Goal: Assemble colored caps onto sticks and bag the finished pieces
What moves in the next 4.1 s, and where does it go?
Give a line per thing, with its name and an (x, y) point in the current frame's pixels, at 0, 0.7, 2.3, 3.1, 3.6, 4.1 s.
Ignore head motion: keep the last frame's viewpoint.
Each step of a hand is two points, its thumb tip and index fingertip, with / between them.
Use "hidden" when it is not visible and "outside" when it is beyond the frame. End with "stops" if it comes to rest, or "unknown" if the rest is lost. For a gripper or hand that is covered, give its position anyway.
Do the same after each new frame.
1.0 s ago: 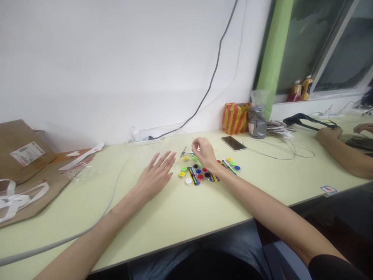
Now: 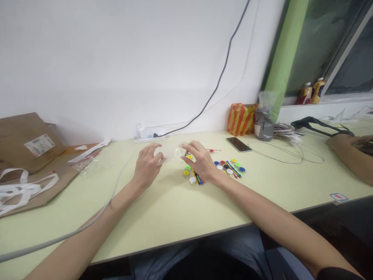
clear plastic bag: (171, 154) (170, 158) (170, 166) (172, 173) (168, 161) (165, 157)
red stick with red cap: (212, 151) (212, 151) (212, 151) (212, 151) (212, 145) (213, 139)
left hand: (162, 158)/(163, 159) (163, 159)/(166, 158) (172, 169)/(190, 161) (172, 175)/(186, 160) (165, 167)/(169, 148) (171, 165)/(164, 143)
right hand: (183, 155)/(178, 144) (180, 160)/(176, 155) (171, 175)/(169, 174) (171, 180)/(167, 181) (206, 142)/(205, 144) (216, 140)/(215, 143)

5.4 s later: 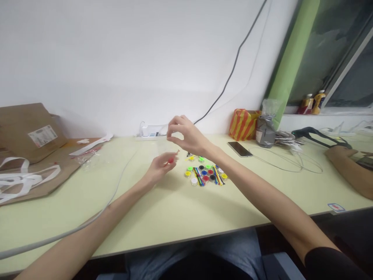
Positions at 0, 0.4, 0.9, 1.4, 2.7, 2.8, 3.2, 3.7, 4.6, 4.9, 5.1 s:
clear plastic bag: (166, 152) (167, 150) (166, 146) (171, 152) (174, 153) (174, 154) (173, 153) (171, 151) (174, 154) stops
red stick with red cap: (171, 160) (171, 157) (168, 157) (174, 164) (177, 168) (178, 167) (178, 165) (176, 164) (179, 166) stops
white stick with white cap: hidden hidden (197, 144) (178, 118) (176, 141) (177, 143) (181, 163) (177, 161) (181, 162) stops
blue stick with blue cap: (202, 156) (202, 156) (202, 156) (202, 156) (202, 156) (202, 156) (202, 156) (202, 156) (185, 126) (184, 144) (179, 147)
left hand: (179, 162)/(178, 154) (178, 161)/(175, 159) (176, 161)/(174, 158) (181, 168)/(181, 161) (183, 172)/(183, 161) (183, 172)/(183, 161) (182, 171)/(181, 160) (180, 169)/(176, 160) (183, 172)/(180, 162) (183, 173)/(182, 159) (183, 173)/(182, 159)
right hand: (169, 137)/(168, 140) (202, 144)/(197, 141) (203, 141)/(202, 142) (181, 107)/(184, 111) (178, 132)/(176, 133) (179, 133)/(176, 135) (181, 130)/(178, 133) (207, 159)/(207, 155) (190, 118)/(189, 122) (184, 134)/(182, 137) (181, 138)/(178, 141)

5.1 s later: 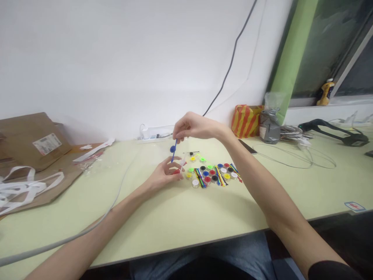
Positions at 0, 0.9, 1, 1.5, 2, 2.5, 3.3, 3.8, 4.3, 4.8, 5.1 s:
blue stick with blue cap: (173, 149) (171, 161) (170, 161) (168, 162) (170, 163) (172, 165) (168, 163) (169, 162) (170, 163) (172, 166) (171, 166)
green stick with green cap: (202, 159) (205, 157) (203, 152) (185, 121) (176, 135) (174, 142) (171, 158) (172, 158) (172, 158) (176, 161) (176, 162)
black stick with black cap: (191, 153) (191, 153) (191, 153) (191, 153) (191, 153) (191, 153) (191, 153) (191, 153) (201, 140) (175, 124) (171, 146)
left hand: (183, 175)/(182, 160) (182, 168)/(178, 159) (181, 168)/(177, 159) (181, 172)/(177, 158) (183, 173)/(179, 160) (183, 173)/(179, 158) (180, 166)/(177, 157) (180, 167)/(176, 159) (180, 167)/(176, 159) (184, 172)/(179, 159) (183, 171)/(179, 160)
right hand: (178, 139)/(175, 142) (209, 163)/(212, 160) (208, 157)/(210, 156) (195, 120)/(196, 125) (185, 130)/(184, 132) (179, 132)/(180, 137) (196, 141)/(191, 139) (200, 153)/(199, 153) (201, 133)/(202, 134) (175, 109)/(181, 111) (166, 134)/(169, 135)

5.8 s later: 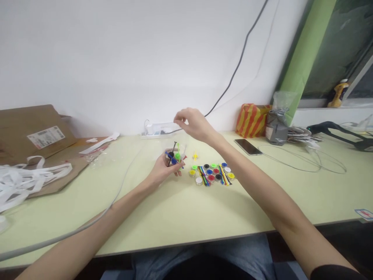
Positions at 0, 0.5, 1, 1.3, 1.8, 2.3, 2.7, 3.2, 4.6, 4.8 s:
clear plastic bag: (175, 152) (173, 151) (174, 151) (174, 150) (177, 152) (178, 153) (176, 152) (174, 152) (168, 162) (168, 163)
blue stick with blue cap: (174, 161) (172, 158) (172, 159) (172, 159) (174, 161) (176, 161) (173, 161) (172, 160) (164, 166) (165, 167)
green stick with green cap: (178, 156) (175, 154) (176, 155) (176, 156) (178, 157) (181, 159) (179, 158) (177, 157) (169, 172) (170, 173)
black stick with black cap: (171, 155) (169, 153) (171, 154) (171, 154) (172, 155) (174, 155) (171, 156) (170, 155) (163, 162) (163, 163)
yellow stick with yellow cap: (195, 156) (196, 155) (195, 121) (184, 124) (181, 140) (183, 149) (179, 152) (177, 151) (168, 163) (169, 163)
left hand: (186, 164)/(179, 153) (183, 163)/(175, 155) (185, 164)/(176, 157) (185, 164)/(176, 154) (186, 167)/(182, 155) (186, 166)/(181, 151) (186, 162)/(180, 152) (183, 161)/(177, 148) (156, 144)/(156, 147) (163, 146)/(156, 145)
right hand: (180, 124)/(176, 127) (195, 154)/(194, 151) (204, 115)/(199, 118) (192, 113)/(186, 117) (184, 127)/(180, 129) (181, 136)/(177, 138) (174, 129)/(174, 132) (176, 141)/(174, 129) (172, 139)/(173, 147) (169, 143)/(171, 144)

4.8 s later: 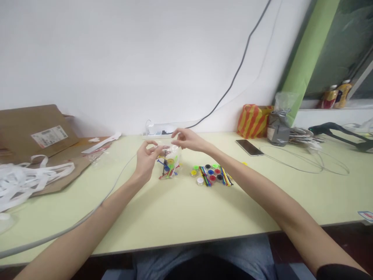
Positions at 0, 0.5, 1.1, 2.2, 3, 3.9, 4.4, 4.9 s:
clear plastic bag: (170, 163) (184, 140) (214, 148) stops
blue stick with blue cap: (166, 167) (180, 143) hidden hidden hidden hidden hidden hidden
green stick with green cap: (171, 173) (185, 142) (216, 150) stops
black stick with black cap: (165, 163) (180, 139) (210, 147) hidden hidden hidden hidden hidden
yellow stick with yellow cap: (170, 163) (185, 137) hidden hidden hidden hidden hidden hidden
green cap: (196, 167) (196, 167) (196, 167) (196, 167) (188, 166) stops
left hand: (165, 146)/(158, 145) (158, 144)/(155, 142) (166, 150)/(164, 146) (190, 172)/(196, 166) (187, 167)/(192, 166) (184, 166)/(186, 168) stops
right hand: (171, 143)/(173, 144) (187, 126)/(189, 129) (213, 135)/(213, 137) (201, 171)/(202, 173) (206, 171)/(206, 174) (205, 171)/(204, 174) stops

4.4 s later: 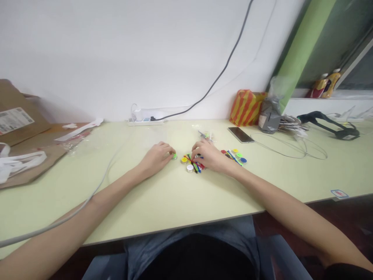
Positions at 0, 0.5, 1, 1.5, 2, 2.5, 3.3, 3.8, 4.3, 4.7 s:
green cap: (175, 156) (175, 156) (174, 153) (174, 154) (172, 153) (172, 150) (179, 154) (179, 154) (163, 144) (166, 153)
green stick: (195, 166) (195, 165) (194, 165) (194, 164) (192, 155) (193, 143) (174, 157) (174, 158) (160, 147) (167, 154)
left hand: (174, 155)/(175, 157) (175, 155)/(176, 157) (176, 156)/(177, 156) (176, 156)/(176, 156) (174, 156)/(174, 155) (178, 153)/(173, 150) (185, 158)/(183, 154) (185, 156)/(187, 154) (170, 146)/(169, 146) (172, 155)/(170, 153)
right hand: (195, 159)/(192, 162) (194, 159)/(193, 162) (192, 160)/(191, 162) (192, 160)/(192, 162) (193, 155)/(192, 158) (197, 142)/(193, 144) (182, 151)/(185, 154) (183, 152)/(187, 154) (186, 158)/(183, 160) (183, 162)/(182, 162)

